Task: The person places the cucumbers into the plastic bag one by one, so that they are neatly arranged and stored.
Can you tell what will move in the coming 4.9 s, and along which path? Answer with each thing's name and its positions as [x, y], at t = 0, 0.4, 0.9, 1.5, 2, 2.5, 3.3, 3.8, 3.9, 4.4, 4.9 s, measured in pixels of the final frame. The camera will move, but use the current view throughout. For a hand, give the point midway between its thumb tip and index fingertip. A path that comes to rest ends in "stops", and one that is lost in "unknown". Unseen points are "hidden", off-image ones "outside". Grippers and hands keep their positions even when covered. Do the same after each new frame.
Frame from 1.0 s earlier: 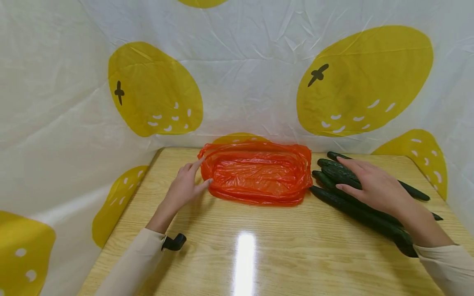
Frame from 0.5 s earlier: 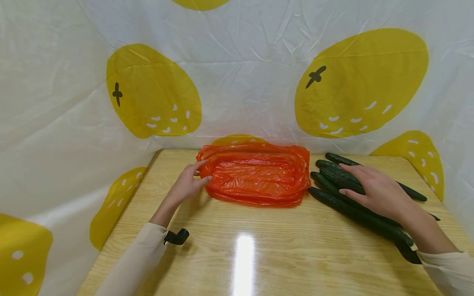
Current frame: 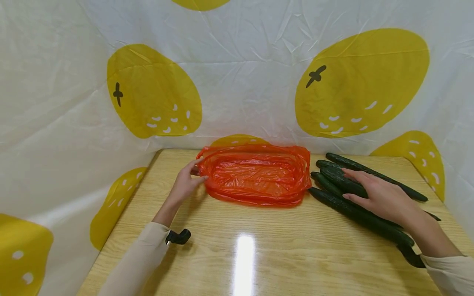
dark green cucumber: [361, 197] [361, 197] [361, 197] [361, 197] [361, 197] [361, 197] [362, 195] [362, 193] [361, 192] [357, 188] [346, 184]
right hand: [349, 185] [353, 186] [359, 187] [361, 191] [361, 192] [362, 193] [365, 195] [364, 193] [363, 193] [359, 189] [346, 184]

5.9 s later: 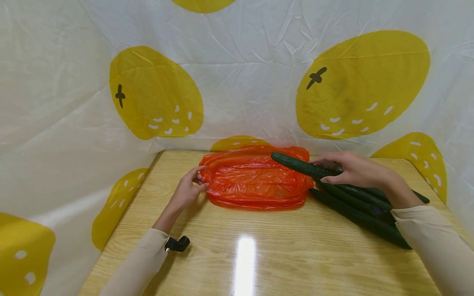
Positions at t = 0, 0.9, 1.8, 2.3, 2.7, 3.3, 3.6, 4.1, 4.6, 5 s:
dark green cucumber: [320, 173] [296, 166] [271, 165] [261, 165] [257, 169] [258, 177] [257, 179] [254, 182] [254, 186] [254, 189]
right hand: [321, 173] [295, 167] [272, 166] [263, 166] [259, 170] [258, 177] [258, 180] [253, 182] [253, 186] [252, 189]

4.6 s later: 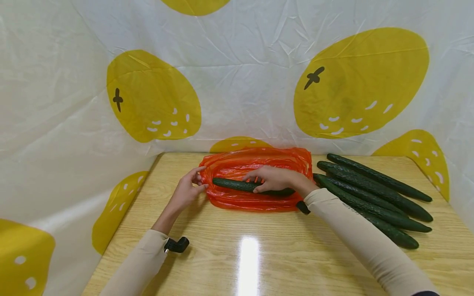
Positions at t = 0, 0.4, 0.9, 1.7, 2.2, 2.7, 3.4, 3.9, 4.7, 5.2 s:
right hand: [252, 188] [251, 191] [254, 194] [272, 192] [283, 190] [292, 187] [310, 175] [323, 168] [343, 164] [358, 165]

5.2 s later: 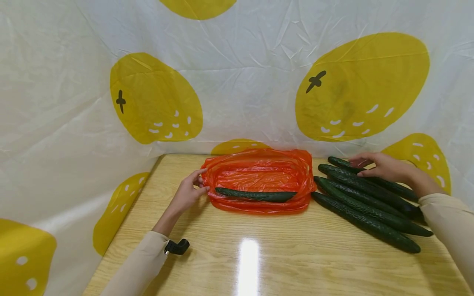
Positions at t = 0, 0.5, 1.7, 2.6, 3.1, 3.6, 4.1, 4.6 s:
slender dark green cucumber: [381, 179] [381, 179] [381, 179] [381, 182] [379, 178] [369, 173] [355, 171] [335, 166]
right hand: [359, 168] [370, 169] [373, 173] [374, 175] [370, 172] [364, 167] [350, 165] [332, 162]

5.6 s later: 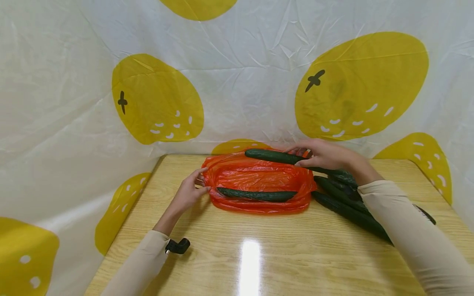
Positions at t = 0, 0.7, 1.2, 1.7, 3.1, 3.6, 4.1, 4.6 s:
slender dark green cucumber: [295, 160] [272, 157] [259, 157] [255, 161] [256, 181] [257, 185] stops
right hand: [295, 159] [276, 157] [264, 157] [260, 163] [258, 182] [256, 186] [259, 185] [269, 182]

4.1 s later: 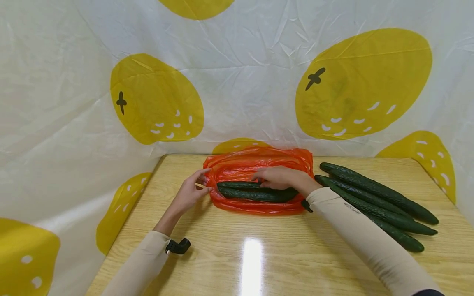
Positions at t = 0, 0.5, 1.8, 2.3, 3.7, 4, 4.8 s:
right hand: [259, 185] [269, 182] [307, 172] [327, 165] [359, 172] [362, 172] [366, 176]

